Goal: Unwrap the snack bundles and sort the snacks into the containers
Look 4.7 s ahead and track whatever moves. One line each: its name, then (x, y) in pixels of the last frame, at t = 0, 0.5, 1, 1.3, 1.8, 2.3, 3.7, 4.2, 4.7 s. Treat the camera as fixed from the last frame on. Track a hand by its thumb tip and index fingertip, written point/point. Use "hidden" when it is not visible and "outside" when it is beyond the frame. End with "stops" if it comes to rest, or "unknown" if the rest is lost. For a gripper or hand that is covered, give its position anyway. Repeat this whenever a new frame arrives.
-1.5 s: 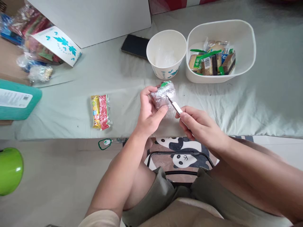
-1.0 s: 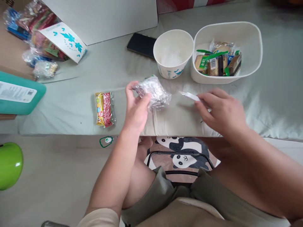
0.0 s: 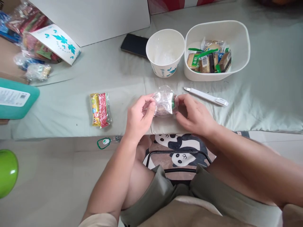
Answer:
bunch of green and brown biscuit packets: (165, 104) (168, 104) (172, 107) (169, 105) (170, 108) (168, 108) (163, 117) stops
clear plastic wrap: (164, 101) (158, 104) (157, 107) (159, 107) (157, 112) (149, 104) (158, 93) (157, 92) (149, 93)
left hand: (155, 102)/(155, 104) (136, 97)/(134, 97) (138, 93)/(139, 98) (153, 100)/(147, 98) (149, 96)/(150, 105) (142, 90)/(141, 101) (127, 87)/(130, 96) (125, 80)/(127, 93) (129, 87)/(123, 82)
right hand: (178, 113)/(174, 105) (177, 110)/(172, 100) (172, 116)/(168, 99) (173, 109)/(170, 104) (176, 113)/(163, 101) (182, 103)/(181, 104) (206, 77)/(200, 73) (177, 123)/(174, 107) (159, 127)/(155, 112)

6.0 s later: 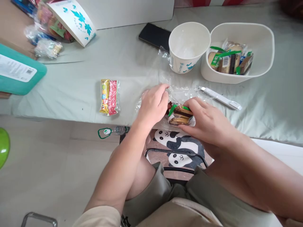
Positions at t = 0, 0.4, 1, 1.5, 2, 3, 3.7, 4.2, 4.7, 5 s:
bunch of green and brown biscuit packets: (180, 115) (197, 103) (258, 38) (241, 44) stops
clear plastic wrap: (169, 91) (167, 95) (178, 101) (178, 101) (173, 100) (167, 107) (183, 98) (166, 102) (166, 108) (167, 115)
left hand: (163, 92)/(171, 88) (165, 94)/(171, 85) (169, 93)/(171, 84) (170, 95)/(172, 86) (159, 91)/(158, 81) (149, 93)/(144, 80) (155, 118)/(152, 98) (127, 102)/(130, 111) (112, 97)/(112, 102) (123, 95)/(123, 104)
right hand: (180, 122)/(184, 113) (192, 113)/(200, 101) (230, 59)/(245, 30) (248, 66)/(257, 50) (184, 116)/(181, 105) unknown

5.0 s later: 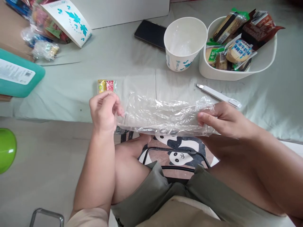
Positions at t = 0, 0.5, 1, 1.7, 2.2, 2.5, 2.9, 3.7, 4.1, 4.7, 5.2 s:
clear plastic wrap: (163, 115) (167, 119) (172, 120) (173, 122) (175, 119) (178, 117) (174, 117) (172, 116) (172, 116) (174, 115) (175, 118)
left hand: (117, 96)/(118, 105) (127, 134)/(144, 118) (139, 115)/(139, 112) (146, 106)/(139, 109) (142, 100)/(134, 106) (142, 96)/(132, 104) (135, 89)/(126, 100) (133, 88)/(124, 99) (132, 88)/(124, 100) (133, 88)/(125, 101) (142, 92)/(126, 101)
right hand: (193, 116)/(205, 130) (195, 113)/(204, 128) (202, 113)/(198, 105) (204, 115)/(208, 115) (214, 104)/(218, 111) (215, 95)/(227, 99) (209, 105)/(210, 103) (203, 115)/(203, 93) (210, 106)/(204, 100) (219, 93)/(210, 102) (212, 100)/(217, 108)

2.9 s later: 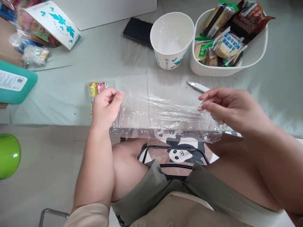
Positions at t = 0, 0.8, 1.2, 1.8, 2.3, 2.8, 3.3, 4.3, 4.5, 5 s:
clear plastic wrap: (166, 117) (164, 116) (164, 116) (167, 115) (166, 118) (166, 134) (167, 134) (176, 108) (175, 110) (182, 116)
left hand: (124, 91)/(117, 102) (121, 90)/(114, 101) (121, 90)/(115, 102) (122, 90)/(116, 103) (128, 95)/(116, 104) (136, 123)/(131, 123) (136, 127)/(131, 126) (134, 96)/(129, 100) (131, 102)/(126, 107) (141, 109)/(137, 114)
right hand: (198, 105)/(200, 101) (193, 115)/(193, 92) (200, 105)/(195, 98) (209, 91)/(201, 100) (201, 99)/(207, 107) (197, 123)/(198, 127) (200, 125)/(194, 126) (209, 90)/(214, 90) (210, 92)/(215, 90) (214, 92)/(213, 87)

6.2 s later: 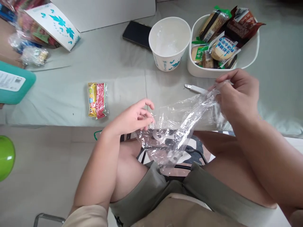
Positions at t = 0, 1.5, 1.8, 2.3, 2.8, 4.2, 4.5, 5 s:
clear plastic wrap: (179, 127) (178, 107) (178, 97) (178, 99) (168, 102) (169, 98) (168, 98) (170, 97)
left hand: (153, 122)/(153, 114) (171, 151)/(171, 126) (150, 122)/(159, 121) (148, 113)/(150, 117) (133, 98)/(135, 100) (127, 83)/(125, 85) (124, 87)/(119, 85) (134, 88)/(128, 87)
right hand: (217, 89)/(215, 83) (213, 91)/(211, 96) (210, 87)/(211, 89) unknown

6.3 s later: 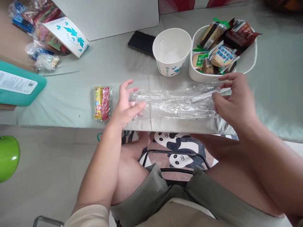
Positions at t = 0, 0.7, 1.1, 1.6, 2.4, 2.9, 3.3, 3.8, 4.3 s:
clear plastic wrap: (177, 103) (170, 115) (188, 116) (161, 163) (171, 142) (176, 121) (180, 112) (182, 107) (175, 101)
left hand: (146, 103)/(133, 82) (147, 120)/(140, 88) (154, 119)/(147, 85) (152, 127)/(169, 119) (148, 124)/(161, 118) (160, 126)/(169, 114) (165, 122)/(169, 112) (176, 142)/(178, 117) (166, 106)/(165, 115)
right hand: (213, 97)/(216, 81) (184, 112)/(181, 104) (170, 122)/(159, 118) (167, 175)/(164, 169) (186, 133)/(182, 142) (187, 130)/(185, 130) (184, 118)/(185, 115) (195, 109)/(195, 106) (191, 110)/(193, 98)

